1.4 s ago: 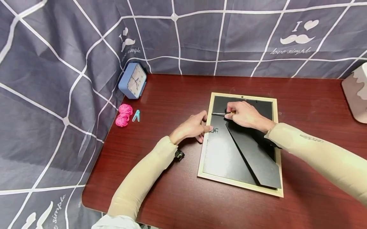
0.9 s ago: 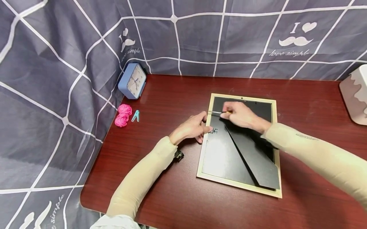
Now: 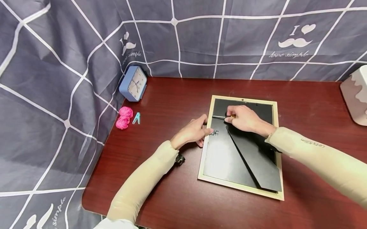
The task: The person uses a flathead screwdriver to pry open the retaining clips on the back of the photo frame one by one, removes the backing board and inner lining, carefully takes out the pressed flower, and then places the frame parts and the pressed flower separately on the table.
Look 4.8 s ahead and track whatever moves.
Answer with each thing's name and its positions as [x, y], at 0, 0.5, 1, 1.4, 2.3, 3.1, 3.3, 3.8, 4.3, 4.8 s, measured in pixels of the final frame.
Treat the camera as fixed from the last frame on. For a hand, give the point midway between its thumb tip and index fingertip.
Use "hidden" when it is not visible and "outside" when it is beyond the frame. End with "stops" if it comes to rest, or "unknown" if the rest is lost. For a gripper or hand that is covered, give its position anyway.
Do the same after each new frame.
yellow-handled flathead screwdriver: [229, 118] [228, 117] [229, 118] [237, 120] [254, 145] [241, 139] [235, 138] [222, 133] [217, 132] [214, 133]
light wooden photo frame: [243, 144] [242, 144] [243, 144] [242, 144] [244, 146] [252, 152] [252, 151] [253, 142] stops
black backing board with stand: [243, 144] [243, 144] [243, 144] [243, 144] [244, 146] [252, 152] [252, 150] [253, 141] stops
left hand: [213, 129] [212, 129] [213, 129] [212, 117] [217, 105] [200, 139] [203, 143] [205, 138] [207, 133] [208, 133]
right hand: [229, 119] [228, 120] [228, 120] [236, 122] [251, 149] [237, 142] [233, 141] [223, 136] [218, 135] [217, 136]

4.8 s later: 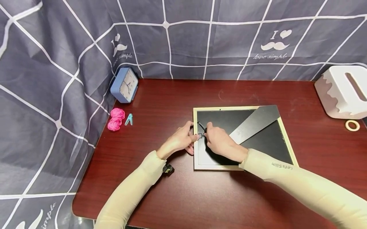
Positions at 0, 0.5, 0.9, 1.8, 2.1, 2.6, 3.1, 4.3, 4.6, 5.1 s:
yellow-handled flathead screwdriver: [206, 130] [206, 130] [207, 129] [206, 130] [207, 129] [206, 130] [206, 130] [205, 129] [215, 124] [210, 124]
right hand: [209, 134] [209, 133] [210, 132] [209, 132] [209, 132] [210, 132] [209, 132] [209, 131] [218, 127] [215, 126]

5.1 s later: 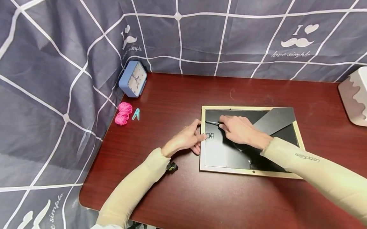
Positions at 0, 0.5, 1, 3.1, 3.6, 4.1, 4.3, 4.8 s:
yellow-handled flathead screwdriver: [220, 124] [223, 123] [225, 123] hidden hidden hidden outside outside
light wooden photo frame: [252, 141] [251, 140] [252, 140] [238, 152] [234, 156] [234, 160] [233, 159] [233, 154]
black backing board with stand: [252, 141] [252, 141] [252, 141] [239, 153] [235, 156] [236, 160] [235, 160] [234, 155]
left hand: [208, 131] [208, 131] [208, 131] [194, 136] [192, 143] [192, 153] [192, 154] [196, 160]

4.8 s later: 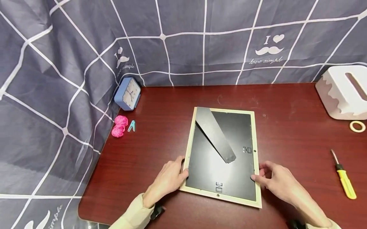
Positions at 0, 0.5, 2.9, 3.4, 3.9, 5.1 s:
left hand: [188, 163] [192, 167] [175, 138] [179, 114] [180, 108] [193, 137]

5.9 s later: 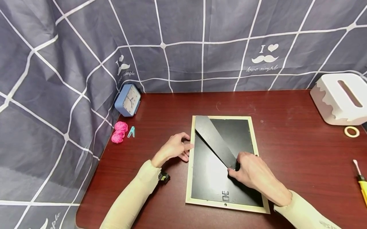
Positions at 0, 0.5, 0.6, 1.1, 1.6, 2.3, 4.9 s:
black backing board with stand: [225, 162] [230, 159] [231, 159] [231, 159] [232, 158] [238, 156] hidden
right hand: [236, 169] [242, 169] [244, 168] [265, 188] [267, 194] [280, 186] unknown

